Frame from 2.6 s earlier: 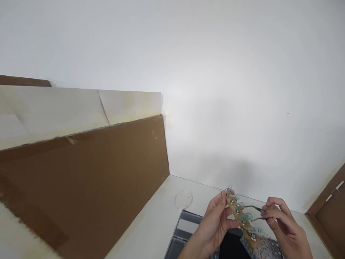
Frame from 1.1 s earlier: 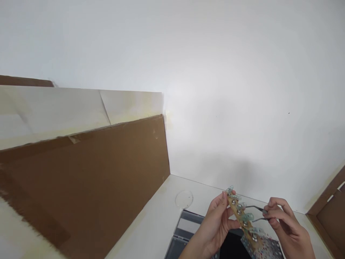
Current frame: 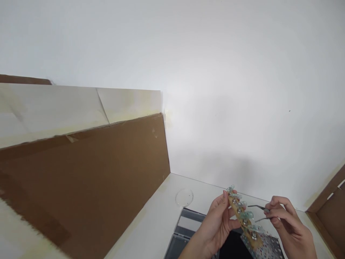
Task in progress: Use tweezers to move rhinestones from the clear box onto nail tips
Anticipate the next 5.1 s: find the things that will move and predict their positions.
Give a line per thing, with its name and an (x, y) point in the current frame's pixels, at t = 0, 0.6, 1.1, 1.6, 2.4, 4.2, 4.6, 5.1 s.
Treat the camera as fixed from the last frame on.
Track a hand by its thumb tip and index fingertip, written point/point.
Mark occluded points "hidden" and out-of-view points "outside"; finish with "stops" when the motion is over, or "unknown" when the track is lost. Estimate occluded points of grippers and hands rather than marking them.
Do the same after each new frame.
wooden nail tip stand with tips: (244, 217) (245, 219) (246, 220) (245, 218) (244, 219) (230, 188) (188, 188) (184, 201)
curved metal tweezers: (268, 212) (268, 213) (269, 212) (268, 211) (267, 211) (274, 208) (252, 211) (242, 245)
left hand: (227, 190)/(236, 194) (228, 191)/(238, 195) (228, 191)/(238, 195) (229, 191)/(238, 195) (229, 191)/(237, 194) (216, 184)/(214, 186) (179, 187)/(177, 188) (174, 201)/(171, 205)
right hand: (272, 214)/(266, 218) (272, 214)/(265, 218) (272, 215)/(266, 219) (271, 213)/(265, 215) (272, 213)/(266, 217) (277, 220)/(271, 204) (253, 221)/(246, 204) (244, 249)/(239, 241)

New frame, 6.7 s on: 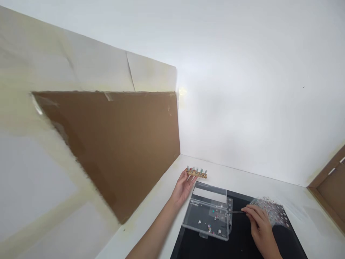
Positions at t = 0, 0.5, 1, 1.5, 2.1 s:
curved metal tweezers: (240, 212) (225, 196) (217, 189) (217, 189) (222, 184)
right hand: (248, 214)/(241, 210) (239, 201)/(225, 193) (229, 195)/(215, 186) (229, 197)/(215, 186) (232, 192)/(222, 183)

